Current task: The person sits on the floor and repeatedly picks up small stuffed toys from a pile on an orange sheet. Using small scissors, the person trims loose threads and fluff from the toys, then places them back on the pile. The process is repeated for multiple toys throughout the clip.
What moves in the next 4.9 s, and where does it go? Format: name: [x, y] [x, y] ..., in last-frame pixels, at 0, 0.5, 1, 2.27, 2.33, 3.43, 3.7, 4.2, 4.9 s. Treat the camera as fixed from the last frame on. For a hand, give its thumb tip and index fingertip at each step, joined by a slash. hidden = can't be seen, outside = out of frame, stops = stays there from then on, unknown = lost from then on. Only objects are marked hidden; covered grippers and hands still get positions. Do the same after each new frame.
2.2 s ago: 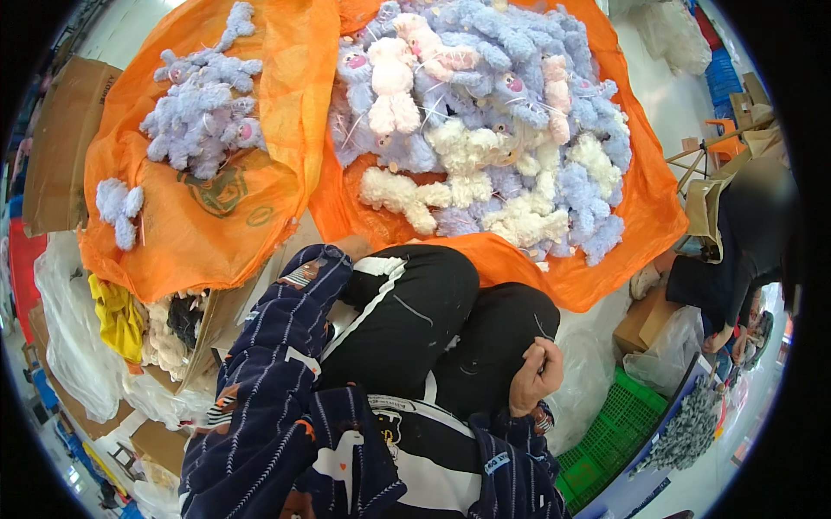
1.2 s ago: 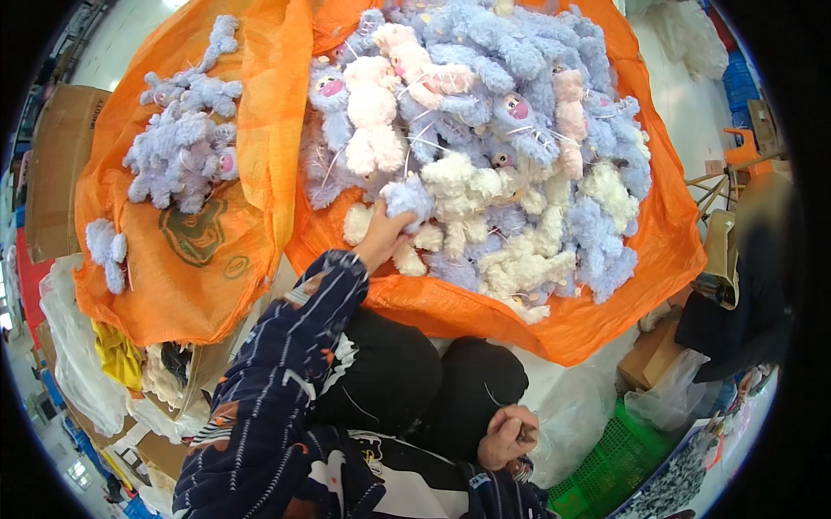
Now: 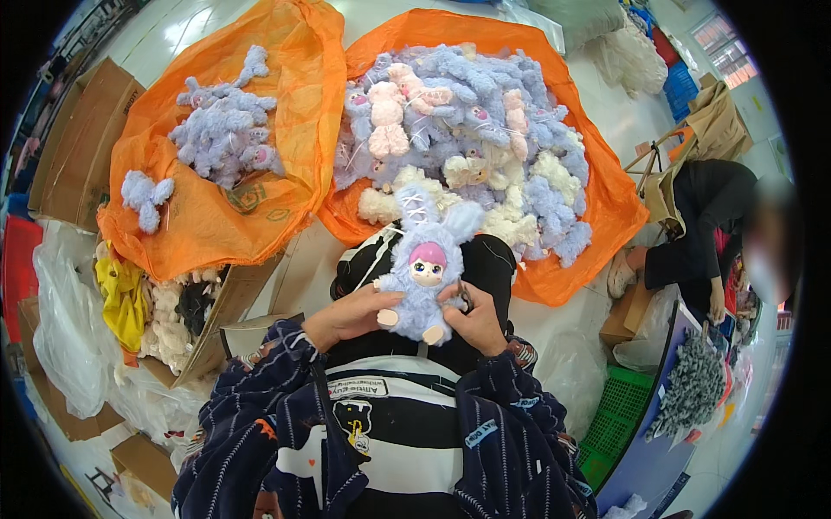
lavender plush bunny doll: [423, 272] [443, 294] [410, 259] [391, 240] [392, 239] [388, 257] [382, 258] [169, 149] [262, 145]
small thread scissors: [464, 297] [506, 266] [464, 308] [465, 299] [473, 294] [448, 308] [442, 309] [523, 292] [530, 292]
left hand: [403, 297]/[418, 286] [428, 329]/[437, 308] [411, 290]/[419, 267] [406, 276]/[412, 254] [402, 272]/[408, 249] [399, 275]/[396, 249] [383, 285]/[383, 253] [299, 184]/[311, 176] [364, 155]/[366, 156]
right hand: [445, 308]/[441, 301] [472, 263]/[472, 254] [455, 306]/[455, 287] [439, 302]/[439, 298] [445, 298]/[445, 296] [418, 317]/[433, 287] [412, 321]/[424, 288] [507, 277]/[503, 272] [515, 272]/[506, 286]

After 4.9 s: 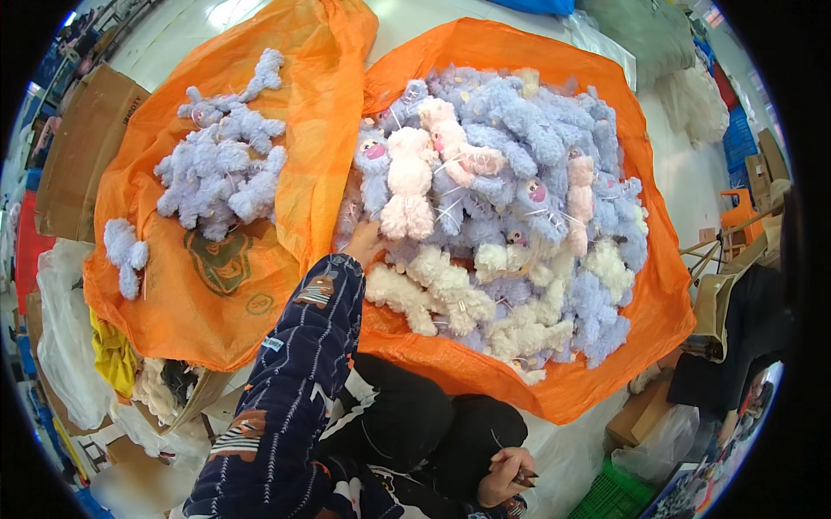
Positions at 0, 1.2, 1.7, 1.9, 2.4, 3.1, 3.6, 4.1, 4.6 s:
lavender plush bunny doll: [356, 221] [421, 420] [425, 427] [433, 428] [441, 432] [443, 410] [439, 392] stops
small thread scissors: [523, 477] outside [476, 507] [497, 500] outside [457, 508] outside [455, 497] outside
left hand: [380, 217]/[383, 215] outside [403, 482]/[417, 470] [396, 499]/[418, 467] [409, 507]/[431, 465] [411, 498]/[422, 448] [402, 495]/[423, 447] [397, 486]/[421, 452] [393, 485]/[416, 456]
right hand: [516, 453]/[503, 457] [429, 513]/[445, 510] [436, 498]/[444, 483] [460, 491]/[463, 476] [508, 513]/[508, 504] [436, 506]/[440, 498] outside [440, 497]/[447, 483] [425, 512]/[428, 507]

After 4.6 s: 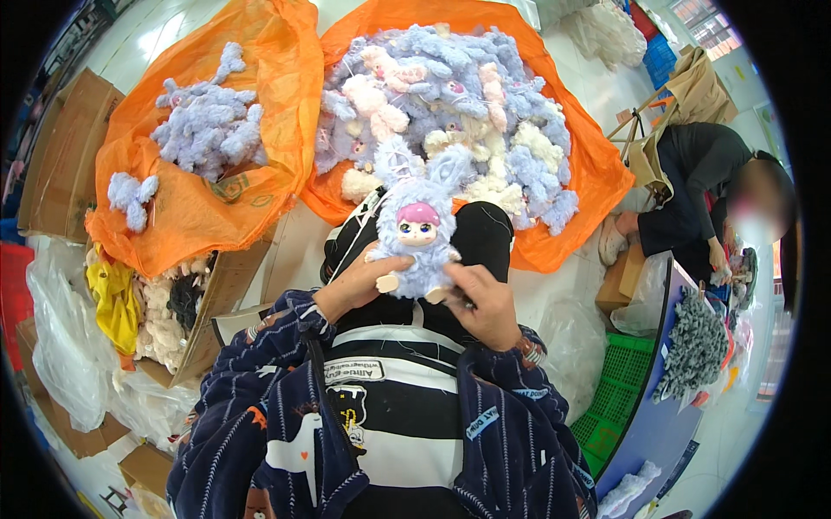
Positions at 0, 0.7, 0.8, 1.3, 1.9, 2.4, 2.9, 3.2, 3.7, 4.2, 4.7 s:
lavender plush bunny doll: [418, 224] [418, 212] [413, 207] [409, 194] [393, 220] [326, 189] [150, 173] stops
lavender plush bunny doll: hidden hidden hidden hidden hidden hidden [332, 140] [332, 140] [326, 151] [334, 130] [401, 107]
small thread scissors: [465, 301] [463, 279] [469, 275] [451, 285] [470, 257] [437, 275] [539, 261] [551, 263] [556, 249] [506, 229] [440, 228]
left hand: [409, 262]/[420, 240] [418, 250]/[423, 232] [417, 245]/[421, 229] [394, 230]/[397, 204] [394, 237]/[407, 216] [275, 174]/[299, 163] [336, 188]/[340, 188] [354, 197]/[354, 195] [316, 175]/[316, 174] [333, 160]/[333, 156] [405, 215]/[416, 193]
right hand: [448, 295]/[447, 269] [443, 278]/[457, 267] [449, 268]/[459, 262] [432, 279]/[433, 270] [443, 264]/[453, 244] [428, 281]/[429, 264] [530, 244]/[520, 243] [544, 248]/[527, 253] [535, 249]/[528, 245] [487, 216]/[481, 225] [415, 211]/[418, 187]

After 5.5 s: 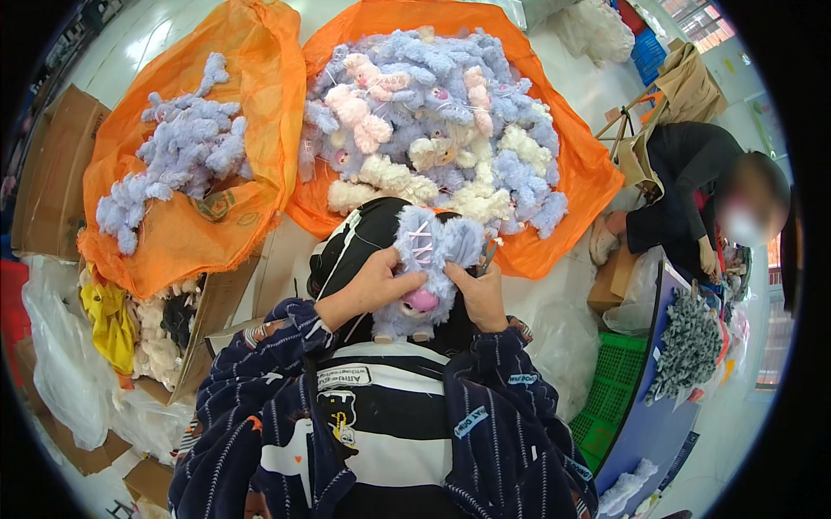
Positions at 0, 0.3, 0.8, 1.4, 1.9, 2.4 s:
lavender plush bunny doll: [422, 279] [423, 279] [421, 277] [409, 247] [388, 231] [379, 230]
small thread scissors: [487, 256] [480, 262] [490, 252] [471, 277] [462, 281] [443, 262]
left hand: [421, 281]/[426, 263] [420, 266]/[425, 249] [407, 255]/[412, 238] [404, 285]/[412, 263] [399, 265]/[401, 241] [394, 263]/[393, 239]
right hand: [446, 268]/[446, 251] [445, 255]/[452, 242] [455, 248]/[457, 238] [448, 269]/[454, 258] [438, 281]/[437, 263] [427, 268]/[430, 273]

